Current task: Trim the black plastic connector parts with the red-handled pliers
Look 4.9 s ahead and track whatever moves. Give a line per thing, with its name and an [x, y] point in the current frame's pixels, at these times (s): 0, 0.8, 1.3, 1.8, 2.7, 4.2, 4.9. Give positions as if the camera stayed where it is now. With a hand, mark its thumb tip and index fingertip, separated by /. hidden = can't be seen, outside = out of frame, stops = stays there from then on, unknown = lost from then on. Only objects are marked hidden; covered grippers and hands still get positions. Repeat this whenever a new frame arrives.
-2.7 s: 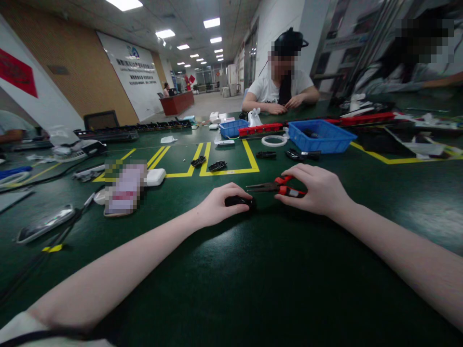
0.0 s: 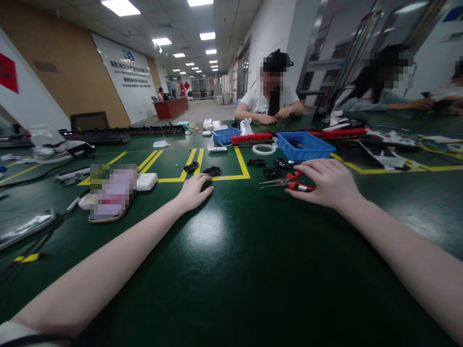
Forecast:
red-handled pliers: [288, 183] [273, 199] [270, 198] [270, 201] [267, 198] [270, 199] [265, 198]
black plastic connector: [212, 172] [226, 198] [231, 210] [231, 209] [232, 210] [236, 210] [233, 207]
left hand: [212, 186]/[214, 179] [228, 199]/[231, 188] [235, 216]/[239, 212] [232, 213]/[237, 213] [238, 217]/[241, 205] [241, 219]/[241, 207] [239, 215]/[238, 204]
right hand: [289, 187]/[294, 169] [272, 203]/[272, 185] [270, 205]/[269, 189] [269, 207]/[271, 189] [266, 204]/[270, 188] [271, 202]/[271, 188] [269, 200]/[270, 189]

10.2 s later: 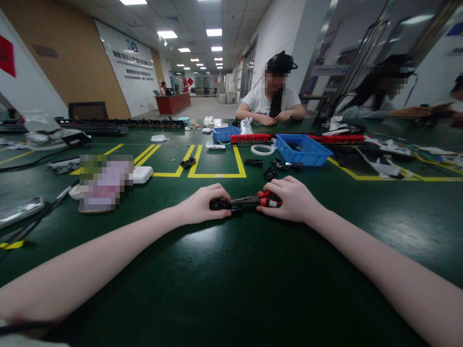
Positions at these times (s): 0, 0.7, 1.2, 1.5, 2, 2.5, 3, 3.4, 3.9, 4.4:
black plastic connector: [226, 205] [225, 206] [226, 206] [226, 207] [226, 206] [228, 210] [227, 208] [227, 209] [229, 208] [228, 192]
left hand: [230, 213]/[230, 205] [229, 213]/[229, 204] [229, 207]/[230, 206] [229, 205]/[228, 207] [233, 216]/[232, 192] [230, 214]/[232, 204] [228, 211]/[239, 195] [227, 212]/[236, 195] [228, 213]/[236, 201] [227, 183]/[232, 198]
right hand: [257, 206]/[266, 196] [257, 207]/[265, 196] [256, 207]/[264, 197] [255, 207]/[263, 197] [257, 205]/[264, 194] [259, 206]/[262, 196] [259, 206]/[260, 197] [262, 205]/[262, 196] [262, 200]/[261, 187] [248, 199]/[240, 181]

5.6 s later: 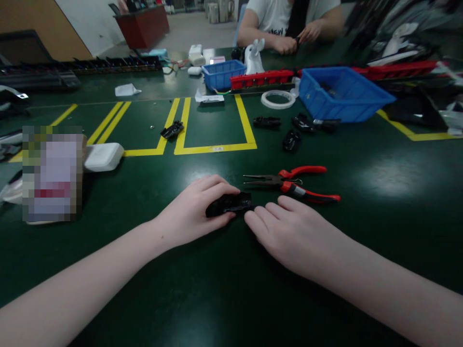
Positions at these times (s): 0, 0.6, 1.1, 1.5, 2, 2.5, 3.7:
black plastic connector: [230, 203] [234, 202] [235, 202] [236, 212] [234, 208] [233, 215] [235, 216]
left hand: [230, 210]/[240, 195] [254, 245]/[233, 238] [249, 237]/[234, 237] [244, 226]/[242, 211] [242, 225]/[249, 187] [242, 229]/[253, 200] [246, 225]/[245, 211]
right hand: [255, 221]/[251, 223] [247, 237]/[257, 243] [249, 238]/[252, 243] [253, 227]/[251, 229] [256, 203]/[249, 204] [252, 207]/[245, 210] [250, 208]/[246, 212]

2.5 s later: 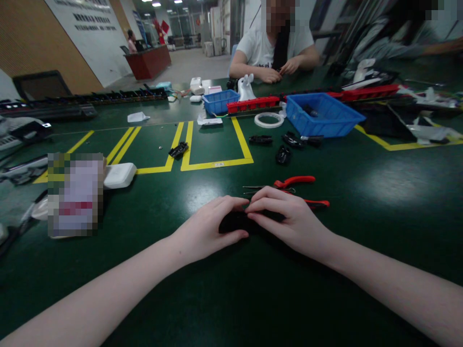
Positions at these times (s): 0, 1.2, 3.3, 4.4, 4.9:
red-handled pliers: [281, 188] [281, 188] [282, 189] [286, 205] [288, 205]
black plastic connector: [236, 222] [238, 223] [244, 214] [240, 222] [240, 222]
left hand: [245, 234]/[252, 207] [247, 230]/[246, 217] [241, 213]/[245, 208] unknown
right hand: [252, 212]/[246, 216] [250, 214]/[247, 218] [301, 204]/[297, 184] [304, 214]/[302, 184] [304, 211]/[300, 182]

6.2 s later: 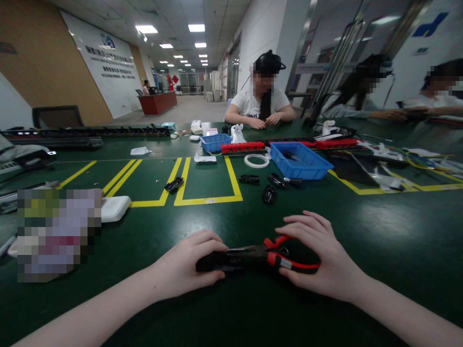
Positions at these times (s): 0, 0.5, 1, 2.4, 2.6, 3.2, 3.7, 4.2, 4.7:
left hand: [219, 272]/[232, 255] [219, 272]/[228, 254] [219, 276]/[231, 258] [220, 275]/[230, 259] [220, 275]/[232, 259] [218, 273]/[230, 255] [220, 274]/[230, 256] [225, 289]/[223, 252] [221, 277]/[216, 263]
right hand: [284, 262]/[277, 233] [280, 262]/[276, 236] [284, 268]/[279, 237] [281, 267]/[276, 239] [282, 266]/[277, 238] [280, 268]/[274, 239] [283, 265]/[278, 237] [287, 253]/[278, 227] [289, 252]/[280, 224]

